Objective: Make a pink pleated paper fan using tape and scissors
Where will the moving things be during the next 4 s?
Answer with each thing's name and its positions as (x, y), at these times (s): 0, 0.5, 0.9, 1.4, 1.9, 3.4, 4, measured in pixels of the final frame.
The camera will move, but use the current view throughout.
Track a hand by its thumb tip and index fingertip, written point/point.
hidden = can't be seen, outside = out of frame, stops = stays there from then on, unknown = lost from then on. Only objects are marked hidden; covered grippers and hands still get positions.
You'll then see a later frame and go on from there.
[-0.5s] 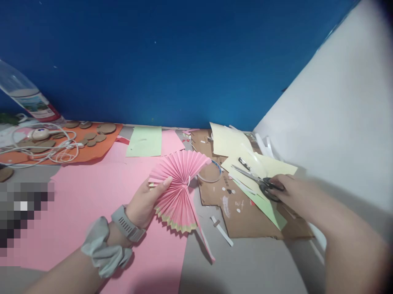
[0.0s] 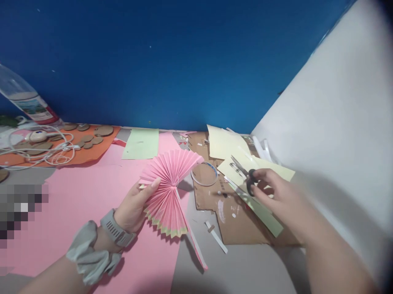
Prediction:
pink pleated paper fan: (171, 191) (170, 193) (173, 199) (172, 201) (170, 202) (169, 202) (168, 204)
black-handled scissors: (248, 177) (203, 200) (201, 202) (201, 207) (198, 212) (193, 210) (195, 212)
right hand: (251, 185)/(250, 179) (213, 214)/(207, 191) (214, 216)/(204, 195) (215, 218)/(204, 197) (211, 223)/(203, 207) (204, 219)/(204, 218) (203, 220)/(206, 222)

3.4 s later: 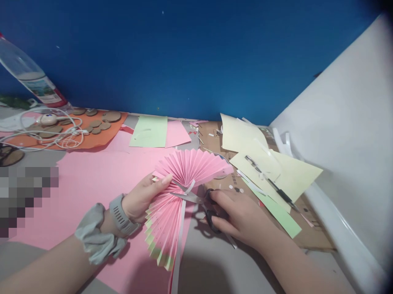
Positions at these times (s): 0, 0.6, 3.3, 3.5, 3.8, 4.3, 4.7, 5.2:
pink pleated paper fan: (179, 192) (178, 195) (173, 197) (173, 198) (172, 199) (173, 189) (166, 192) (174, 182)
black-handled scissors: (201, 202) (204, 204) (200, 211) (200, 212) (201, 209) (205, 223) (204, 231) (196, 210)
short piece of white tape: (190, 186) (189, 187) (181, 192) (182, 192) (202, 200) (195, 213) (186, 226) (174, 206)
left hand: (176, 176)/(177, 187) (175, 176)/(172, 193) (174, 177)/(165, 194) (172, 176)/(170, 193) (174, 176)/(182, 193) (169, 170)/(169, 188) (169, 176)/(164, 157) (181, 201)/(175, 206)
right hand: (215, 212)/(214, 211) (214, 213)/(217, 215) (209, 218)/(215, 221) (210, 218)/(214, 220) (213, 215)/(212, 212) (213, 218)/(218, 214) (214, 226)/(217, 217) (212, 213)/(209, 203)

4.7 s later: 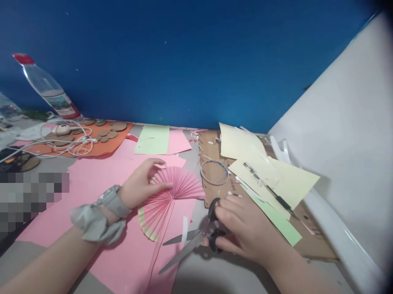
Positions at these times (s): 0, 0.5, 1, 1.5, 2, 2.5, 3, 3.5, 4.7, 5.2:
pink pleated paper fan: (167, 196) (174, 187) (174, 187) (168, 195) (167, 191) (167, 200) (170, 206) (171, 196) (177, 159) (173, 162)
black-handled scissors: (201, 234) (195, 215) (234, 176) (237, 177) stops
short piece of white tape: (185, 229) (173, 209) (162, 166) (166, 170) (170, 172) (176, 175) (183, 181) (195, 185) (179, 189) (176, 198)
left hand: (170, 181)/(166, 163) (180, 204)/(175, 209) (157, 164)/(164, 168) (173, 182)/(172, 171) (172, 182)/(171, 171) (160, 176)/(180, 175) (170, 192)/(186, 182) (176, 226)/(157, 225) (175, 191)/(175, 201) (169, 188)/(168, 207)
right hand: (211, 229)/(213, 220) (210, 218)/(208, 208) (247, 183)/(244, 177) (186, 216)/(182, 213) (173, 199)/(174, 202) (184, 188)/(185, 177) (189, 184)/(189, 192) (197, 186)/(197, 195) (186, 194)/(181, 197) (181, 204)/(175, 202)

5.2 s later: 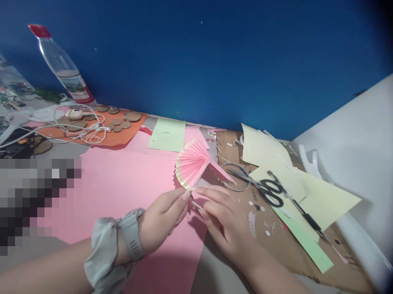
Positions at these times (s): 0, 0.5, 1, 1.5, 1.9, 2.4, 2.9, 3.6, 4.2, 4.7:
left hand: (189, 192)/(187, 213) (187, 190)/(187, 215) (188, 189)/(190, 211) (186, 182)/(195, 215) (186, 182)/(196, 205) (186, 184)/(197, 204) (190, 191)/(194, 208) (189, 191)/(197, 209) (186, 192)/(194, 210) (188, 192)/(193, 211)
right hand: (202, 212)/(198, 210) (203, 211)/(199, 210) (195, 211)/(188, 212) (195, 210)/(190, 217) (196, 209)/(192, 216) (200, 207)/(192, 204) (206, 207)/(198, 210) (206, 210)/(197, 204) (205, 211)/(194, 205) (205, 211)/(194, 205)

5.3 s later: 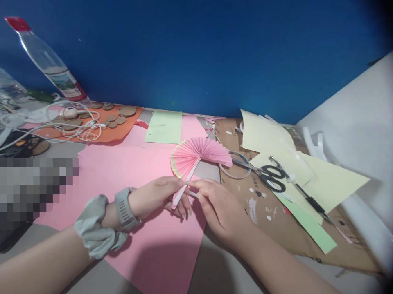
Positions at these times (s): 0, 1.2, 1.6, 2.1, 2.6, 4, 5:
short piece of white tape: (193, 194) (191, 179) (191, 185) (190, 189) (189, 189) (189, 184) (187, 189)
left hand: (188, 181)/(192, 197) (195, 191)/(190, 204) (195, 191)/(193, 200) (195, 194)/(193, 202) (196, 194)/(193, 201) (194, 188)/(192, 199) (195, 190)/(193, 201)
right hand: (200, 198)/(189, 190) (199, 175)/(199, 184) (198, 180)/(196, 188) (197, 182)/(200, 192) (195, 182)/(199, 191) (195, 178)/(202, 188) (196, 186)/(199, 193)

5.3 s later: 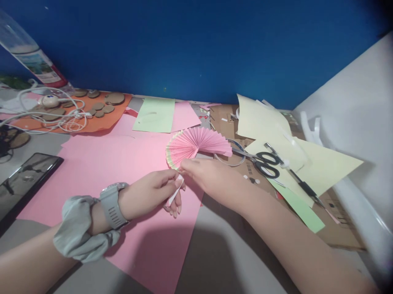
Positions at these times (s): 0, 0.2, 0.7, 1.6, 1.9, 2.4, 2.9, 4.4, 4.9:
pink pleated paper fan: (193, 145) (193, 145) (192, 145) (190, 143) (196, 127) (204, 137) (196, 141) (187, 138) (189, 139)
left hand: (187, 179)/(183, 191) (189, 178)/(183, 190) (189, 178)/(184, 190) (185, 175)/(184, 186) (182, 176)/(187, 187) (185, 172)/(186, 188) (180, 170)/(183, 185) (178, 174)/(183, 179) (178, 176)/(179, 186)
right hand: (187, 175)/(189, 180) (185, 171)/(193, 178) (185, 173)/(190, 178) (190, 158)/(197, 168) (178, 169)/(181, 174) (181, 163)/(181, 164) (183, 163)/(178, 163) (182, 167)/(181, 169) (181, 173)/(183, 176)

